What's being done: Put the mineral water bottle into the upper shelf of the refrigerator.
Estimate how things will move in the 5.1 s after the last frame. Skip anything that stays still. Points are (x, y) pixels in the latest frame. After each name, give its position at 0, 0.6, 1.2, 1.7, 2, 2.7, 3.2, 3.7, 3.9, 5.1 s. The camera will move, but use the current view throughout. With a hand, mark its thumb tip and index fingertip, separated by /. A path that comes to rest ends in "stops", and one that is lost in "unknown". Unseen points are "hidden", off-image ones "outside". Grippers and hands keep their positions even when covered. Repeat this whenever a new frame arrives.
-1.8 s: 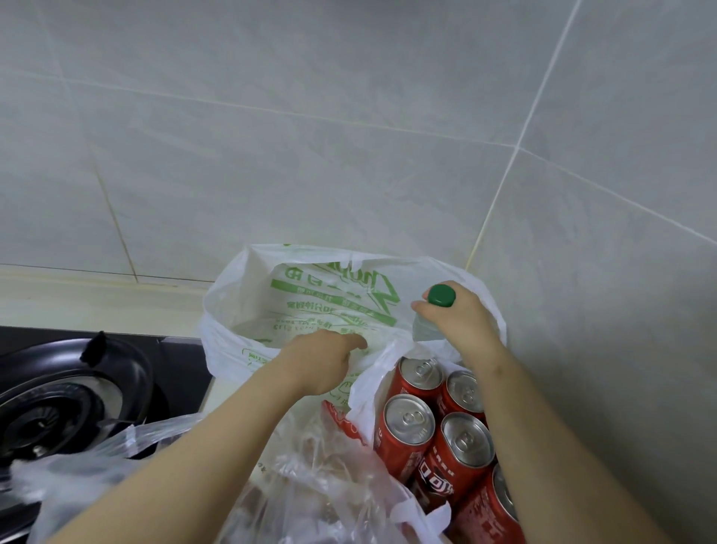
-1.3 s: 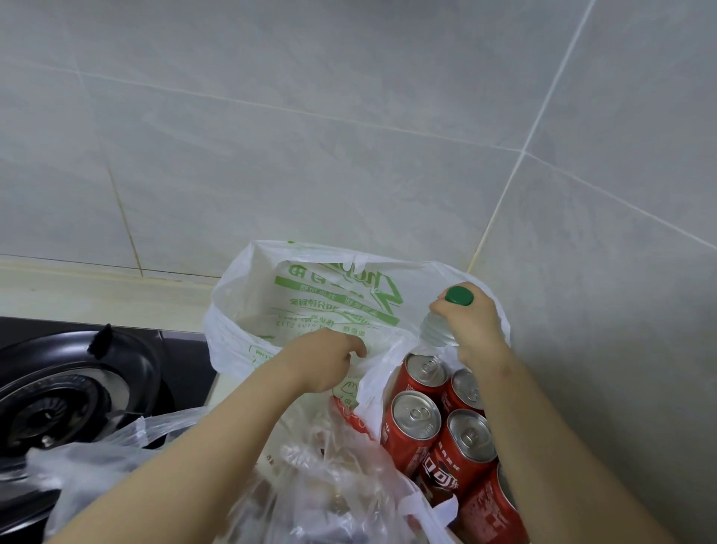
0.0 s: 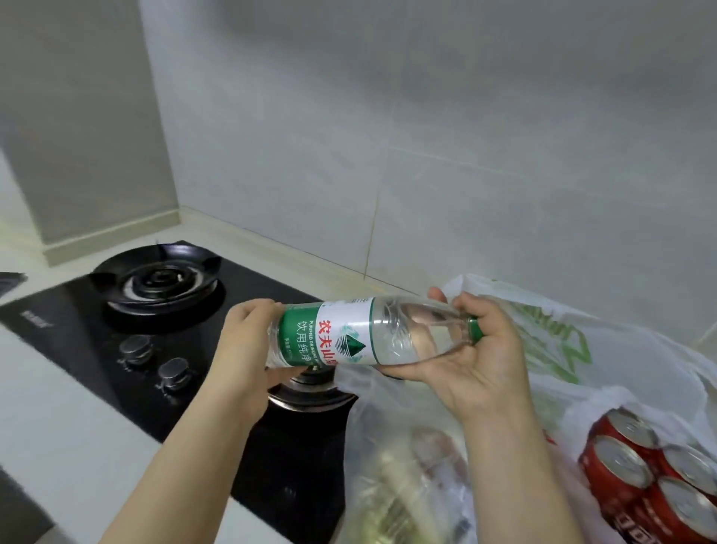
green-capped mineral water bottle: (370, 332) outside hidden hidden hidden hidden hidden hidden hidden hidden
left hand: (286, 310)/(289, 306) outside unknown
right hand: (439, 292)/(454, 307) (25, 538)/outside unknown

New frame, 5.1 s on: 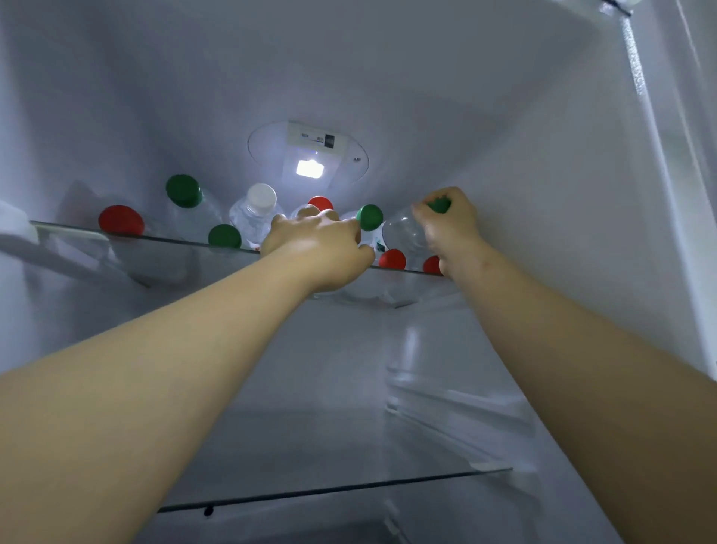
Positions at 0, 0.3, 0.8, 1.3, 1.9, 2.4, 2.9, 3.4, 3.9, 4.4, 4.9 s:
green-capped mineral water bottle: (408, 231) (395, 233) (391, 234) (402, 257) (402, 257) hidden hidden hidden hidden hidden hidden
left hand: (360, 236)/(352, 238) (357, 234)/(348, 254) (356, 233)/(347, 253) (349, 231)/(344, 219) outside unknown
right hand: (417, 204)/(426, 198) (399, 213)/(401, 211) (398, 234)/(400, 207) (412, 217)/(422, 199) outside unknown

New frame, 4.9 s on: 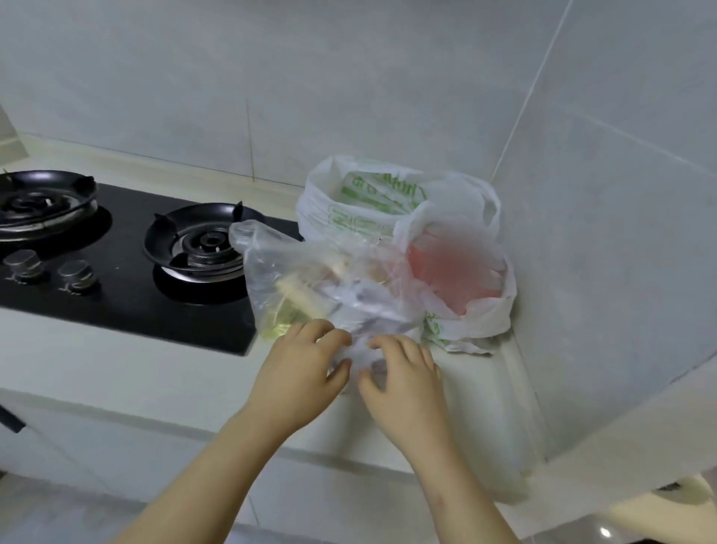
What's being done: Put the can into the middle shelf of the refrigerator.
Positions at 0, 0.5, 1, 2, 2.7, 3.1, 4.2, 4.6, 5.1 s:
red cola can: (426, 258) (426, 258) (426, 258) (424, 262) (420, 267) (420, 239) (123, 292) hidden hidden
red cola can: (453, 269) (453, 269) (453, 269) (448, 267) (443, 274) (451, 243) (182, 264) outside hidden
left hand: (346, 361)/(345, 349) (421, 296)/(418, 294) (442, 243)/(442, 241) (432, 265)/(430, 236) (423, 276)/(424, 244) (425, 253)/(425, 211) (160, 308)/(109, 244) unknown
right hand: (364, 369)/(365, 348) (447, 296)/(446, 289) (452, 291)/(469, 273) (438, 290)/(452, 264) (426, 295)/(448, 264) (433, 252)/(452, 219) (169, 298)/(155, 227) unknown

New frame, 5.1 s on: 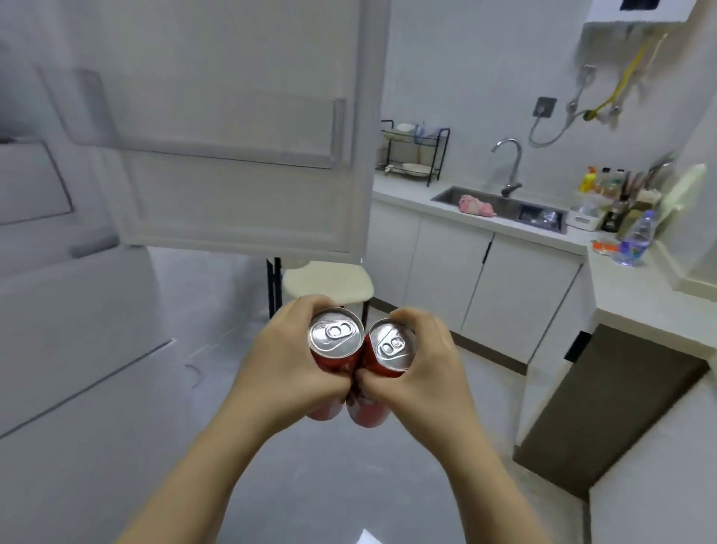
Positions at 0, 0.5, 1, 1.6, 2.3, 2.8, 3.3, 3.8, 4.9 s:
red cola can: (333, 359) (74, 308) outside outside outside outside outside outside outside
red cola can: (382, 368) (130, 290) outside outside outside outside outside outside outside
left hand: (345, 383)/(345, 316) (105, 307)/(56, 249) outside outside outside outside outside outside outside
right hand: (359, 375)/(385, 318) (118, 299)/(120, 242) outside outside outside outside outside outside outside

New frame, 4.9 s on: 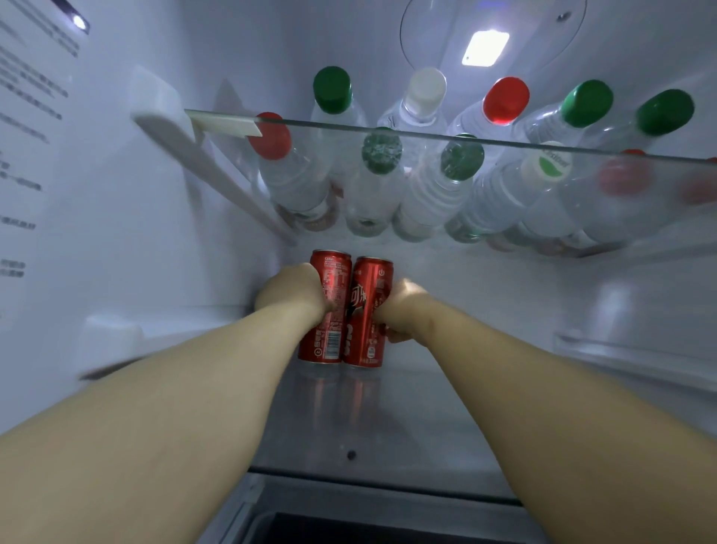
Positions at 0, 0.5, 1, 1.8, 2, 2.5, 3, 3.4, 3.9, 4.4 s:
left hand: (334, 301)/(313, 288) (310, 318)/(301, 293) (304, 316)/(302, 300) (335, 359)/(319, 338) (376, 516)/(352, 433) unknown
right hand: (369, 314)/(371, 310) (363, 342)/(365, 330) (350, 353)/(362, 329) (415, 357)/(420, 336) (487, 509)/(491, 408) unknown

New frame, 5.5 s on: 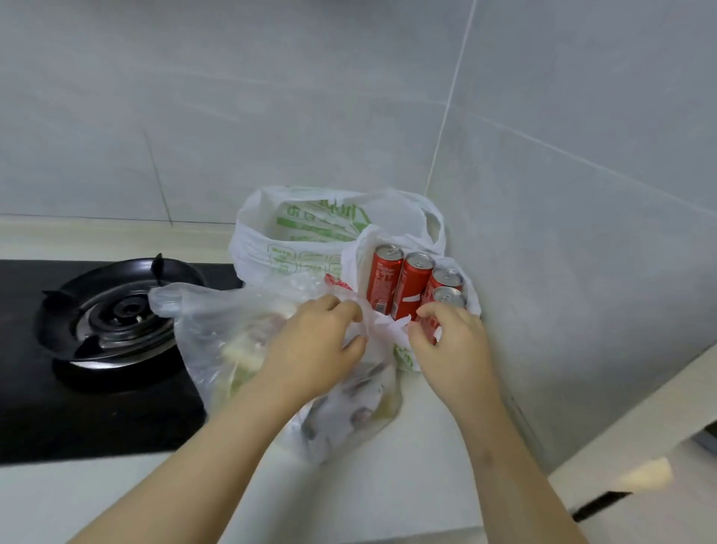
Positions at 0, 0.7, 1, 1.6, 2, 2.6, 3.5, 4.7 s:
red cola can: (445, 306) (443, 308) (442, 307) (452, 312) (453, 313) (452, 313) (452, 314) (462, 283)
red cola can: (440, 286) (440, 286) (440, 286) (440, 291) (437, 290) (426, 297) (417, 304) (407, 269)
left hand: (366, 322)/(365, 303) (394, 276)/(395, 277) (402, 277)/(405, 276) (421, 284)/(445, 269) (416, 301)/(418, 289) (411, 321)/(414, 301) (427, 313)/(420, 278) (421, 282)/(406, 240)
right hand: (414, 324)/(411, 319) (433, 306)/(457, 292) (428, 305)/(451, 281) (442, 306)/(467, 300) (439, 308)/(466, 301) (439, 309)/(468, 301) (438, 311)/(465, 299) (438, 292)/(466, 269)

